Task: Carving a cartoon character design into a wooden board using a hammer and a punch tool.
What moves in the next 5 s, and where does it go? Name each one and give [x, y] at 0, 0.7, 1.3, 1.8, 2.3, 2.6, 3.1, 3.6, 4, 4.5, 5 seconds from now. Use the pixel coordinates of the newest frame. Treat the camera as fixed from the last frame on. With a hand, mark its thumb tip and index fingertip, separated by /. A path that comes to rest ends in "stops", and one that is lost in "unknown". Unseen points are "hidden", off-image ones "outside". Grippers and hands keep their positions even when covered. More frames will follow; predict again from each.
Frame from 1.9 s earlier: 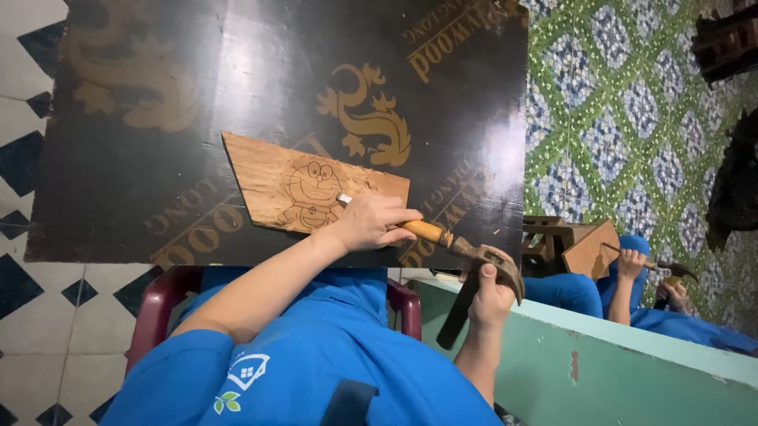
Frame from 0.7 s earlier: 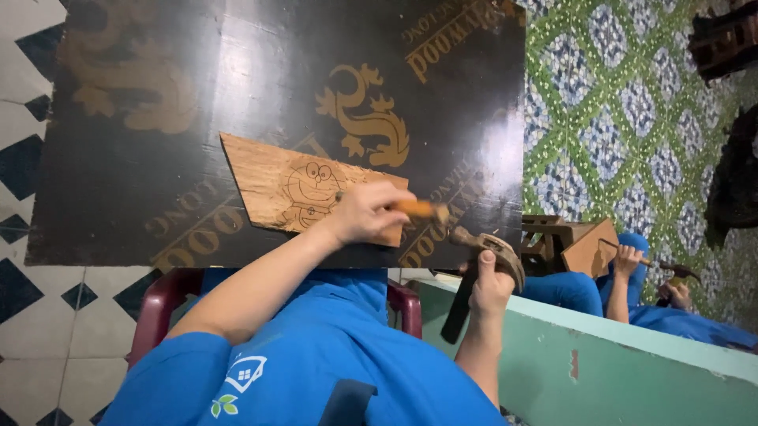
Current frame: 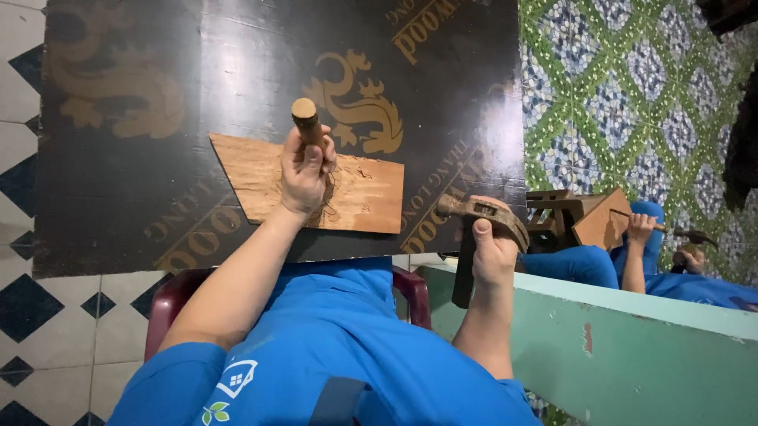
wooden board with cartoon drawing: [315, 187] [315, 187] [315, 187] [315, 187] [315, 187] [315, 187] [314, 187] [314, 191] [312, 190] [312, 195] [330, 194]
wooden-handled chisel: [311, 140] [307, 148] [326, 161] [339, 165] [290, 132] [299, 135] [231, 150] [222, 156] [220, 172] [215, 211] [278, 151]
claw hammer: [476, 230] [470, 231] [468, 157] [466, 114] [453, 222] [448, 237] [444, 248] [410, 259] [413, 242] [413, 239] [430, 230]
left hand: [314, 144]/[326, 129] [313, 154]/[320, 136] [335, 165]/[334, 159] [334, 160]/[344, 149] [270, 128]/[300, 123] [290, 136]/[309, 128] [250, 161]/[238, 146] [240, 169]/[227, 144] [232, 183]/[225, 167] [215, 229]/[220, 204] [272, 158]/[296, 146]
right hand: [480, 217]/[470, 214] [468, 219]/[465, 200] [411, 166]/[423, 112] [363, 133]/[388, 133] [440, 222]/[428, 206] [436, 234]/[423, 225] [399, 243]/[432, 266] [376, 265]/[401, 221] [385, 250]/[410, 209] [392, 242]/[401, 238] [417, 229]/[416, 242]

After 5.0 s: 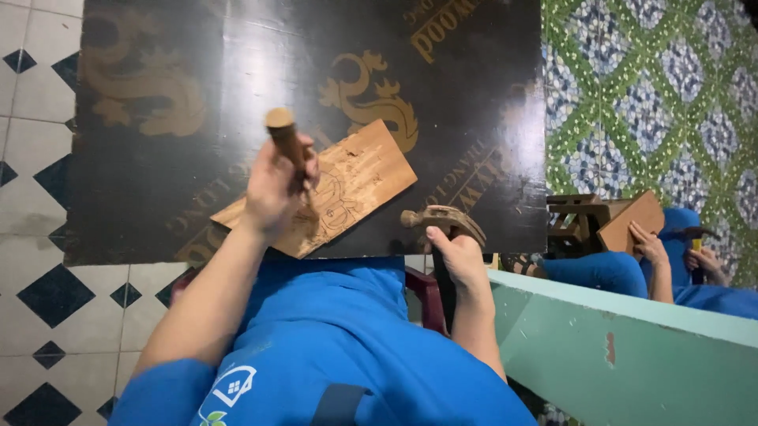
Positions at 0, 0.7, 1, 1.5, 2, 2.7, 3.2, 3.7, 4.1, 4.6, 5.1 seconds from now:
wooden-handled chisel: [291, 151] [307, 162] [302, 159] [311, 166] [315, 180] [306, 186] [265, 144] [391, 204] [407, 201] stops
claw hammer: [442, 234] [441, 244] [439, 246] [434, 245] [409, 149] [401, 128] [459, 215] [477, 233] [509, 255] [515, 243] [516, 238]
left hand: [284, 158]/[309, 147] [291, 167]/[322, 156] [287, 162]/[317, 152] [302, 177]/[327, 164] [328, 189]/[329, 171] [316, 182]/[322, 179] [222, 127]/[261, 129] [406, 217]/[409, 198] [435, 218]/[431, 192] [433, 210]/[426, 188] [434, 212]/[428, 189]
right hand: [429, 233]/[427, 245] [427, 245]/[428, 270] [423, 245]/[425, 269] [414, 242]/[418, 269] [358, 167]/[364, 101] [323, 133]/[334, 147] [458, 188]/[440, 196] [489, 213]/[468, 203] [550, 243]/[505, 238] [558, 236]/[519, 216] [560, 235]/[522, 219]

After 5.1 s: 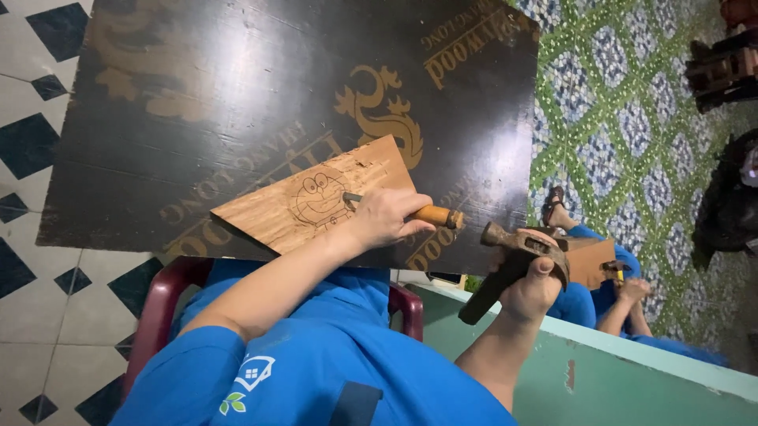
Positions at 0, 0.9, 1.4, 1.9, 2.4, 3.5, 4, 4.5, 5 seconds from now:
claw hammer: [512, 260] [512, 260] [511, 259] [511, 260] [510, 245] [504, 247] [501, 248] [503, 243] [495, 240]
right hand: [554, 262]/[517, 243] [550, 259]/[513, 243] [545, 256]/[515, 242] [547, 255]/[518, 239] [554, 248]/[521, 224] [545, 244]/[507, 236] [541, 242]/[493, 247] [523, 234]/[507, 228] [507, 250]/[503, 236]

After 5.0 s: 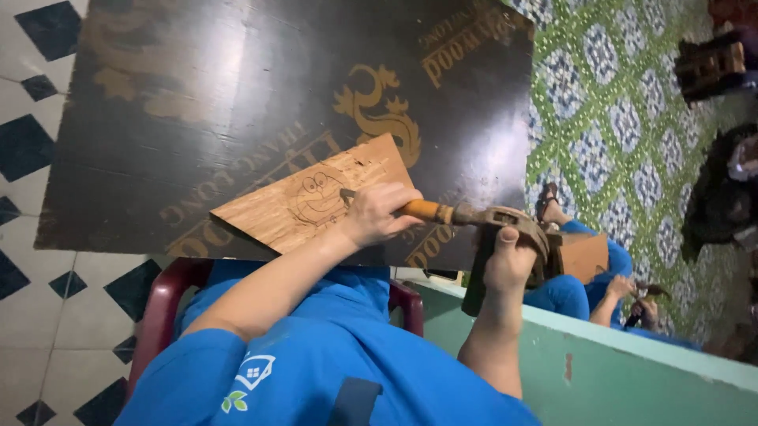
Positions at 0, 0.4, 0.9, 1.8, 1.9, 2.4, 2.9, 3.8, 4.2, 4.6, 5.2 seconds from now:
wooden-handled chisel: [400, 205] [265, 139] [313, 165] [336, 166] [334, 167] [339, 169] [349, 167] [239, 138] [222, 209] [252, 154] [368, 254]
claw hammer: [493, 239] [458, 254] [435, 255] [485, 195] [497, 176] [462, 157] [457, 145] [460, 223] [421, 216] [414, 265] [464, 279]
left hand: [424, 221]/[422, 199] [268, 131]/[284, 129] [325, 172]/[333, 142] [357, 179]/[347, 164] [354, 181]/[347, 167] [353, 180]/[349, 172] [355, 177]/[353, 179] [225, 119]/[243, 132] [235, 224]/[218, 198] [263, 172]/[255, 147] [372, 269]/[376, 260]
right hand: [505, 248]/[500, 234] [437, 247]/[440, 272] [415, 266]/[417, 278] [452, 198]/[465, 165] [453, 186]/[459, 142] [401, 164]/[408, 112] [367, 148]/[376, 139] [457, 188]/[447, 200] [403, 197]/[409, 189] [391, 264]/[405, 231] [446, 265]/[461, 252]

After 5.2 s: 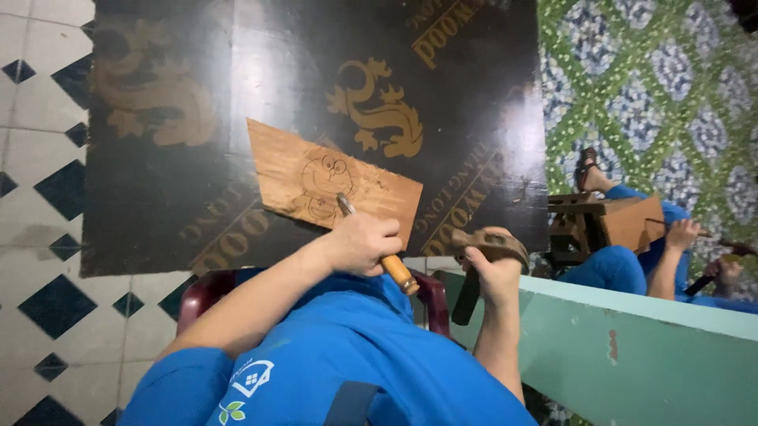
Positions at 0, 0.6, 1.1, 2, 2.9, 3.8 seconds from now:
wooden-handled chisel: [379, 246] [389, 237] [393, 235] [391, 226] [393, 222] [384, 234]
claw hammer: [482, 260] [485, 270] [480, 272] [507, 290] [498, 283] [481, 272]
left hand: [385, 260]/[387, 251] [404, 243]/[392, 237] [411, 239]/[394, 233] [417, 221]/[391, 228] [416, 217]/[394, 224] [409, 234]/[391, 240]
right hand: [461, 248]/[476, 232] [460, 263]/[477, 245] [450, 270]/[464, 253] [501, 310]/[527, 270] [487, 297]/[501, 262] [453, 273]/[476, 245]

